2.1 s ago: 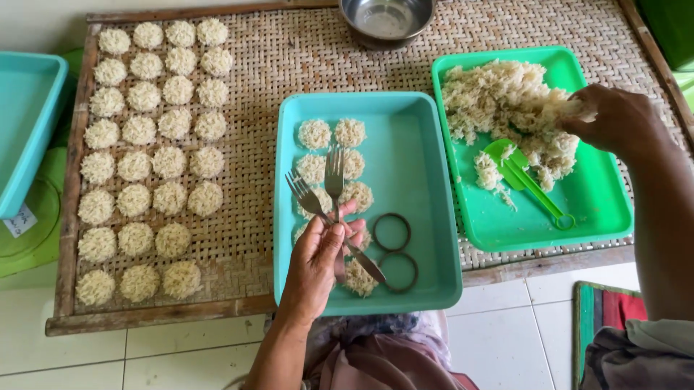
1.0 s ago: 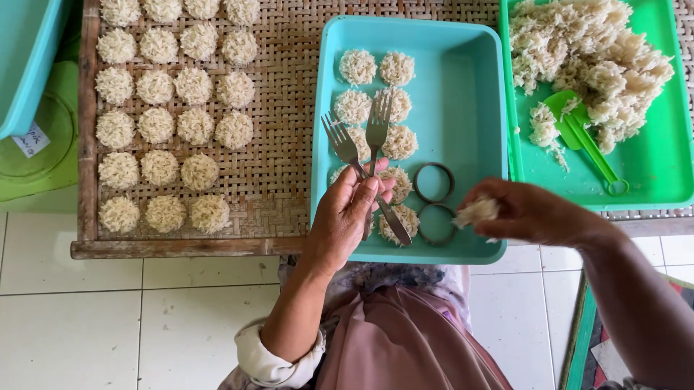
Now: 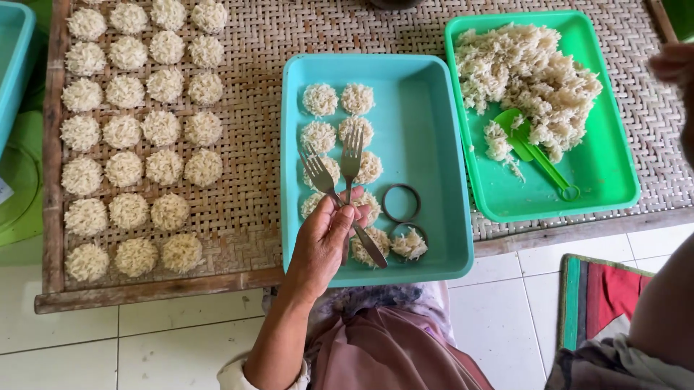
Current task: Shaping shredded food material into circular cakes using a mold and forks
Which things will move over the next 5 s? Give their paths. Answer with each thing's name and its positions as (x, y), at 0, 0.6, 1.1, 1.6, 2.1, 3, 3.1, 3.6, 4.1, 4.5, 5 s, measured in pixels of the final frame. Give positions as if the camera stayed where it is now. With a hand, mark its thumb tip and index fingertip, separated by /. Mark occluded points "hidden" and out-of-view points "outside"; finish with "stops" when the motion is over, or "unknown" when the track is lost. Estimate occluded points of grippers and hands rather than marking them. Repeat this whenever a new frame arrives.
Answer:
metal fork: (345, 210) (351, 205) (355, 202) (354, 198) (368, 204) (357, 210) (359, 210) (359, 215) (341, 208) (335, 212) (338, 214)
metal fork: (348, 194) (355, 193) (360, 190) (359, 186) (375, 192) (364, 197) (365, 198) (366, 201) (346, 196) (340, 200) (343, 205)
clump of shredded food: hidden hidden hidden hidden hidden hidden (576, 116) (616, 123) (452, 186) (399, 204) (398, 204)
left hand: (350, 212)/(361, 194) (356, 208)/(367, 191) (361, 207)/(371, 190) (360, 202)/(369, 186) (375, 209)/(384, 192) (365, 216)/(374, 198) (367, 216)/(376, 198) (367, 218)/(376, 202) (348, 213)/(358, 200) (340, 214)/(349, 200) (343, 218)/(352, 205)
right hand: (680, 71)/(651, 58) (593, 83)/(596, 87) (621, 50)/(604, 58) (546, 69)/(567, 65) (614, 82)/(592, 90) (580, 111)/(591, 109) (584, 121)/(591, 103) (596, 130)/(606, 113) (463, 196)/(444, 174) (408, 207)/(400, 198) (424, 188)/(415, 192)

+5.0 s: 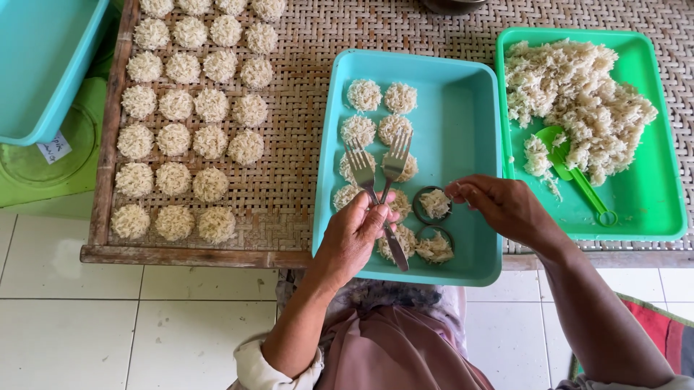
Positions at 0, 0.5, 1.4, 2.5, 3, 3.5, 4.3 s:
metal fork: (377, 205) (380, 209) (408, 228) (548, 231) (519, 225) (500, 223) (509, 224)
metal fork: (384, 197) (387, 199) (410, 214) (383, 220) (402, 227) (405, 218) (402, 215)
left hand: (383, 208)/(392, 198) (385, 212)/(394, 202) (412, 220)/(419, 237) (391, 235)/(389, 215) (401, 235)/(400, 223) (404, 226)/(403, 216) (402, 223)/(401, 211)
right hand: (464, 192)/(454, 195) (449, 205)/(460, 198) (446, 198)/(469, 184) (576, 235)/(591, 227) (548, 231)/(552, 224) (525, 228)/(530, 220) (532, 236)/(538, 229)

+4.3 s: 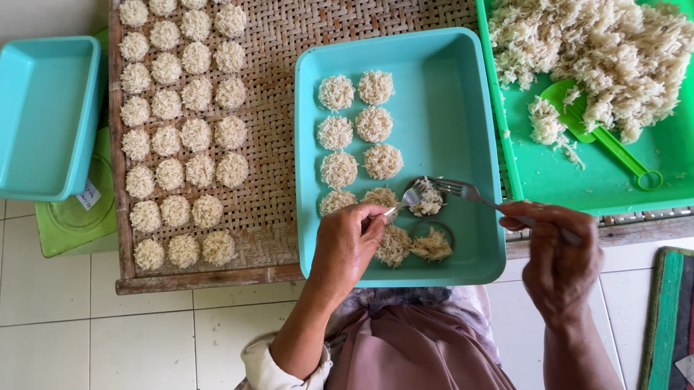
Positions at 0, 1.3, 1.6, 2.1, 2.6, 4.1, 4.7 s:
metal fork: (504, 210) (490, 222) (498, 212) (481, 207) (478, 205) (492, 204) (505, 220)
metal fork: (385, 216) (389, 220) (387, 218) (362, 227) (370, 222) (380, 223) (385, 231)
left hand: (385, 224)/(385, 212) (390, 226)/(390, 215) (385, 228)/(385, 211) (362, 234)/(362, 221) (369, 230)/(370, 219) (378, 231)/(380, 219) (382, 239)/(384, 228)
right hand: (535, 220)/(538, 212) (512, 227)/(513, 225) (526, 221)/(527, 218) (505, 212)/(505, 207) (509, 210)/(507, 205) (524, 204)/(525, 200) (535, 225)/(534, 217)

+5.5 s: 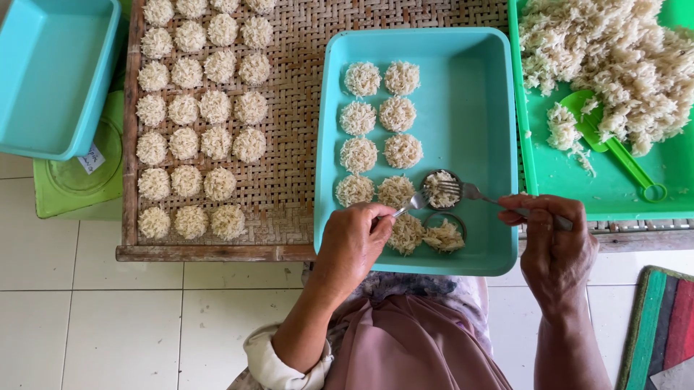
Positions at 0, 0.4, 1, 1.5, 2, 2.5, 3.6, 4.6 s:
metal fork: (504, 205) (510, 214) (515, 197) (510, 198) (517, 208) (503, 204) (518, 192) (527, 231)
metal fork: (390, 218) (386, 214) (389, 222) (397, 210) (396, 209) (393, 210) (387, 223) (387, 244)
left hand: (391, 223)/(390, 214) (385, 222)/(386, 209) (389, 228)/(389, 219) (396, 218)/(395, 210) (395, 214)/(395, 209) (393, 217)/(394, 207) (387, 230)/(388, 220) (386, 251)/(389, 243)
right hand: (540, 206)/(541, 202) (543, 220)/(543, 215) (555, 197)/(552, 192) (548, 200)/(550, 195) (549, 209)/(553, 202) (536, 203)/(538, 200) (560, 190)/(562, 187) (568, 229)/(570, 224)

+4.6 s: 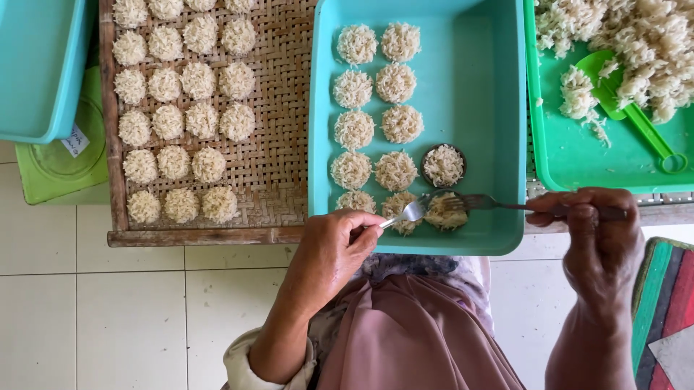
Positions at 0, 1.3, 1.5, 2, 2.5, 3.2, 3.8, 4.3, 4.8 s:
metal fork: (531, 207) (530, 222) (524, 217) (522, 221) (547, 226) (546, 219) (516, 219) (527, 223) (532, 229)
metal fork: (382, 226) (394, 224) (392, 223) (393, 223) (391, 229) (399, 224) stops
left hand: (381, 234)/(383, 224) (393, 234)/(396, 223) (389, 232)/(391, 221) (389, 233)/(392, 219) (386, 240)/(390, 230) (395, 233)/(398, 222) (396, 238)/(399, 229) (397, 236)/(399, 226) (398, 234)/(401, 223)
right hand: (577, 205)/(579, 199) (564, 229)/(566, 223) (564, 226)/(566, 219) (557, 225)/(559, 218) (594, 226)/(594, 219) (584, 217)/(587, 213) (548, 226)/(550, 219) (568, 235)/(567, 231) (573, 249)/(567, 237)

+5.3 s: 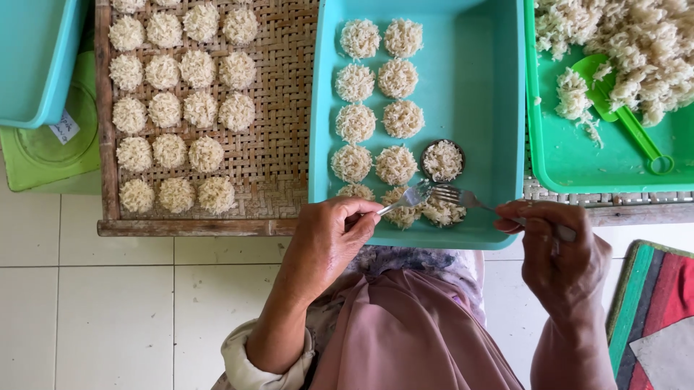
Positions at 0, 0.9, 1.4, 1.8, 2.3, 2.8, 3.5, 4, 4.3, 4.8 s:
metal fork: (504, 214) (517, 226) (486, 234) (503, 241) (479, 230) (536, 223) (532, 225) (531, 235) (516, 233) (545, 239)
metal fork: (380, 213) (365, 216) (362, 227) (366, 232) (346, 229) (390, 226) (409, 219) (394, 226) (397, 229) (401, 233)
left hand: (376, 222)/(379, 211) (365, 226)/(367, 216) (360, 238)/(362, 227) (362, 244)/(365, 234) (344, 238)/(346, 227) (387, 236)/(386, 227) (406, 228)/(407, 222) (390, 235)/(391, 227) (394, 236)/(395, 229) (398, 242)/(398, 233)
right hand: (538, 213)/(538, 211) (556, 229)/(555, 226) (515, 239)/(516, 234) (547, 258)/(547, 252) (518, 242)/(517, 233) (583, 229)/(588, 226) (570, 235)/(573, 233) (572, 245)/(575, 234) (552, 240)/(552, 232) (590, 243)/(594, 240)

